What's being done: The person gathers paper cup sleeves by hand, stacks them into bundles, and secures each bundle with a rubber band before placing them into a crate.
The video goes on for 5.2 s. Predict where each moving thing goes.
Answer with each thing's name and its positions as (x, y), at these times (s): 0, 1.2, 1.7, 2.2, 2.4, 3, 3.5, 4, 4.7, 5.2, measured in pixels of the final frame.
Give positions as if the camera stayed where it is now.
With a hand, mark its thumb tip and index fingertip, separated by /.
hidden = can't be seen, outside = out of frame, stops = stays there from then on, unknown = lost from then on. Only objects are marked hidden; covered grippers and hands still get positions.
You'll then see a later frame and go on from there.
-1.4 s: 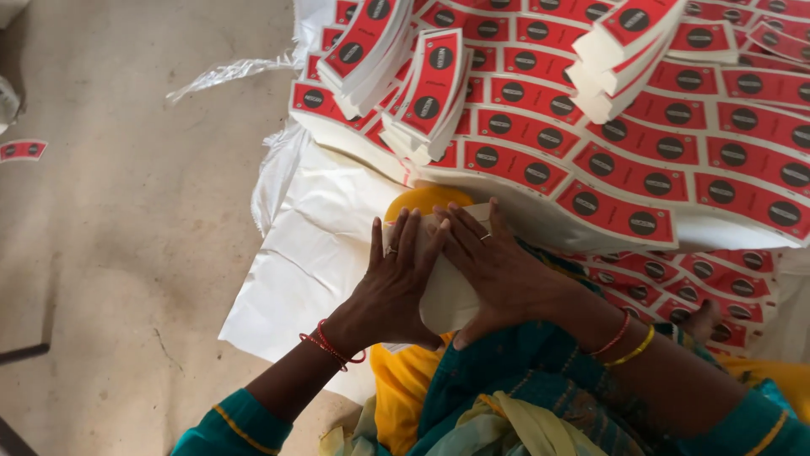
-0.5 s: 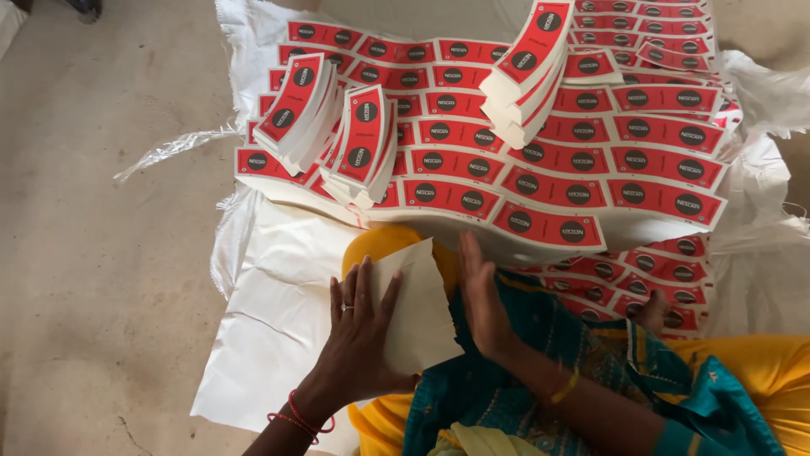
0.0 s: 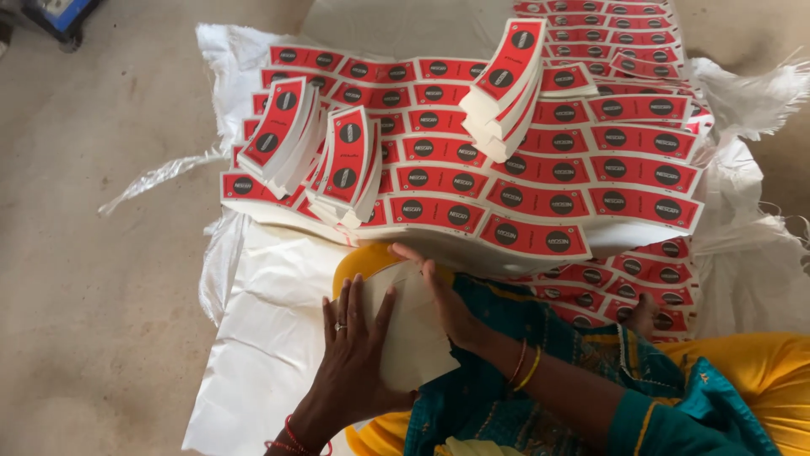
stack of red cup sleeves: (415, 329) hidden hidden (425, 317) (415, 315) (410, 305) (428, 421) (433, 443) (451, 422) (437, 394)
yellow rubber band: hidden hidden hidden hidden (500, 319) (438, 296) (433, 370) (420, 361) hidden hidden
right hand: (431, 268)/(402, 243) outside outside (805, 353)/outside (496, 410)/(490, 353) (432, 366)/(426, 329) (479, 448)/(428, 387) (482, 444)/(422, 392) (528, 429)/(473, 320) (500, 346)/(475, 296)

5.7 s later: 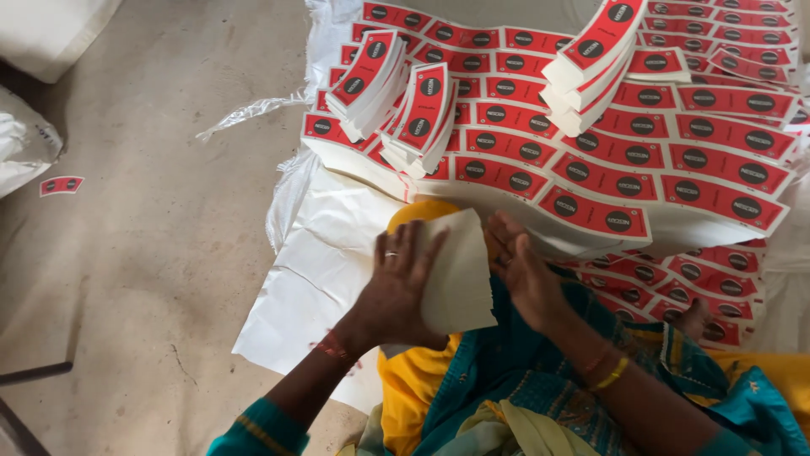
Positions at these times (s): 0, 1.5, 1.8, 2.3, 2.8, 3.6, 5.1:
stack of red cup sleeves: (449, 279) (418, 280) (432, 277) (433, 288) (425, 301) (540, 299) outside
yellow rubber band: hidden (426, 261) (427, 251) (434, 281) (432, 304) hidden hidden
left hand: (445, 344)/(439, 231) (325, 290)/(350, 241) (331, 294)/(355, 245) (340, 291)/(364, 247) (343, 323)/(349, 297) (655, 437)/(652, 373) outside
right hand: (524, 239)/(495, 216) (420, 304)/(423, 242) (406, 359)/(406, 277) (486, 256)/(478, 219) (416, 290)/(408, 222) (570, 355)/(588, 303) outside

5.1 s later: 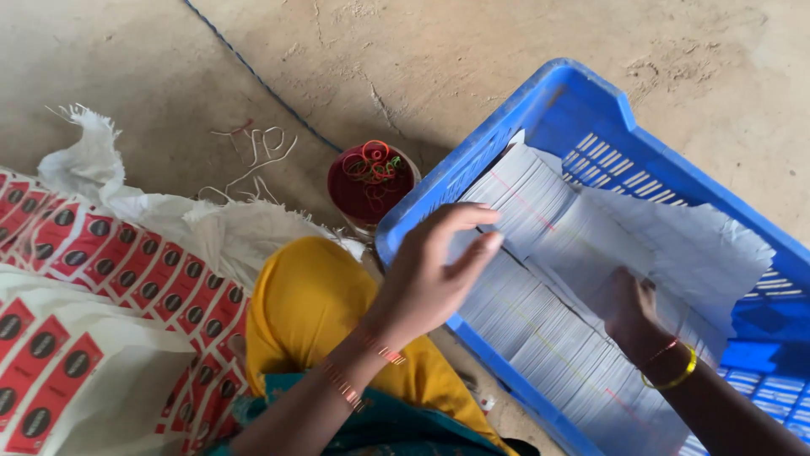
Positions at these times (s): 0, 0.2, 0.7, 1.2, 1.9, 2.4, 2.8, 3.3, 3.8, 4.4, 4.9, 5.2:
stack of red cup sleeves: (592, 253) (557, 237) hidden hidden hidden hidden hidden hidden hidden hidden hidden hidden
left hand: (490, 243)/(489, 223) (349, 288)/(351, 266) outside/(192, 447) outside outside outside outside outside outside outside outside outside
right hand: (615, 266)/(615, 267) (600, 251)/(603, 254) (380, 236)/(383, 211) outside outside outside outside outside outside outside outside outside

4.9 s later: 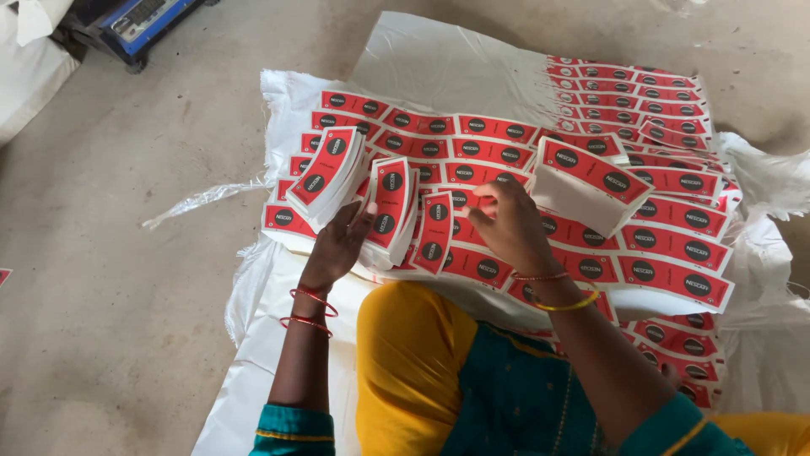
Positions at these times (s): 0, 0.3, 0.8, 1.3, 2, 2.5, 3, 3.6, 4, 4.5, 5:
stack of red cup sleeves: (390, 212) (386, 213) (372, 213) (372, 213) (372, 213) (384, 212) (389, 221) (379, 256) (375, 341) (377, 373) (370, 372)
loose red cup sleeve: (434, 233) (432, 232) (428, 229) (465, 225) (609, 173) stops
loose red cup sleeve: hidden hidden hidden hidden hidden hidden hidden (403, 218) (403, 218) (391, 230) (379, 220)
left hand: (371, 210)/(358, 203) (376, 219)/(359, 206) (414, 276)/(417, 288) (453, 305)/(467, 305) (362, 243)/(348, 233) (358, 195)/(363, 198) (358, 218)/(370, 222) (347, 266)/(366, 250) (338, 350)/(357, 312) (325, 372)/(389, 312) (329, 366)/(385, 310)
right hand: (460, 212)/(475, 190) (424, 238)/(453, 188) (425, 233)/(444, 198) (480, 253)/(474, 255) (541, 191)/(538, 183) (389, 194)/(394, 214) (378, 222)/(397, 218) (365, 272)/(392, 233) (372, 358)/(374, 305) (405, 225)/(396, 178) (396, 196)/(392, 166)

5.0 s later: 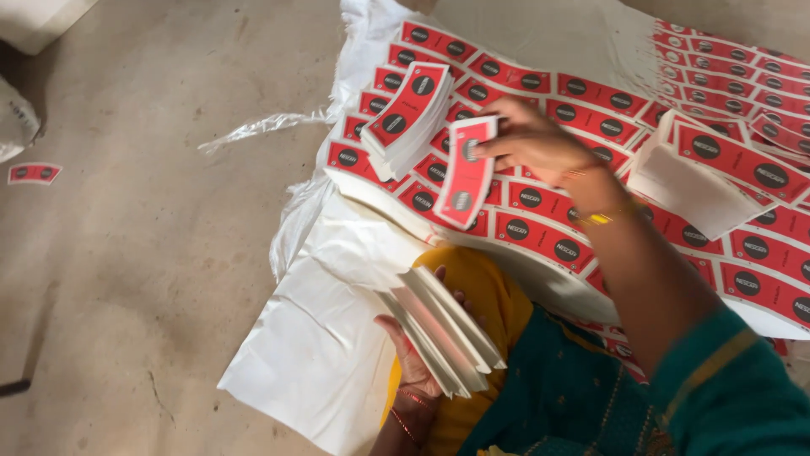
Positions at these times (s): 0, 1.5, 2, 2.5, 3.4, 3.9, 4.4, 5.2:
stack of red cup sleeves: (437, 332) (464, 322) (464, 323) (468, 333) (463, 341) (449, 341) (471, 326) (458, 337)
left hand: (375, 316)/(438, 272) (434, 354)/(438, 275) (438, 351)/(412, 263) (434, 359)/(437, 288) (472, 356)/(442, 301) (474, 352)/(432, 294) (459, 350)/(438, 288) (437, 369)/(422, 301)
right hand: (480, 152)/(478, 120) (480, 352)/(480, 280) (487, 354)/(501, 283) (492, 354)/(488, 291) (469, 393)/(490, 287) (457, 389)/(465, 294) (482, 360)/(463, 284) (479, 368)/(477, 295)

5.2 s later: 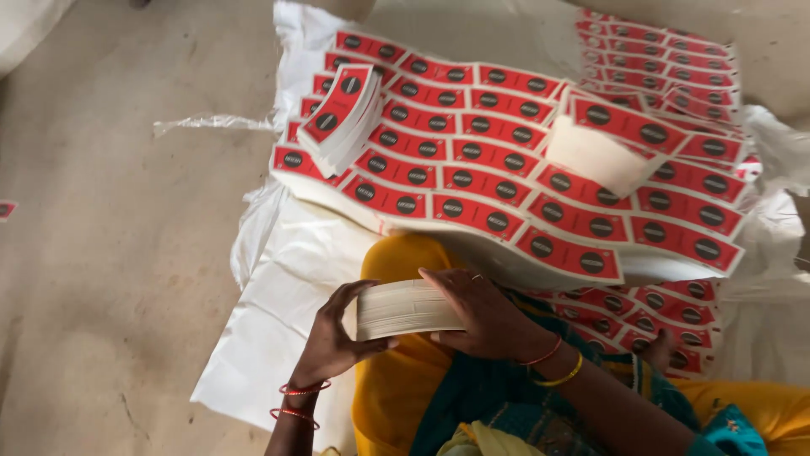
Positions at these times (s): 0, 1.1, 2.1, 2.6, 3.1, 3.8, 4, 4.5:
stack of red cup sleeves: (613, 139) (602, 155) (605, 174) (605, 174) (597, 163) (603, 159) (603, 158) (595, 163)
stack of red cup sleeves: (408, 310) (424, 182) (652, 110) (625, 122) (620, 121) (625, 114) (626, 113) (616, 124)
left hand: (393, 344)/(374, 283) (372, 171)/(382, 163) (628, 64)/(604, 94) (597, 49)/(568, 70) (580, 29)/(565, 56) (585, 35)/(572, 72) (582, 27)/(574, 71) (591, 51)/(567, 81)
right hand: (432, 338)/(424, 270) (628, 184)/(668, 133) (761, 97)/(708, 104) (735, 113)/(691, 134) (707, 124)/(662, 125) (754, 132)/(653, 169) (758, 123)/(659, 162) (733, 121)/(636, 170)

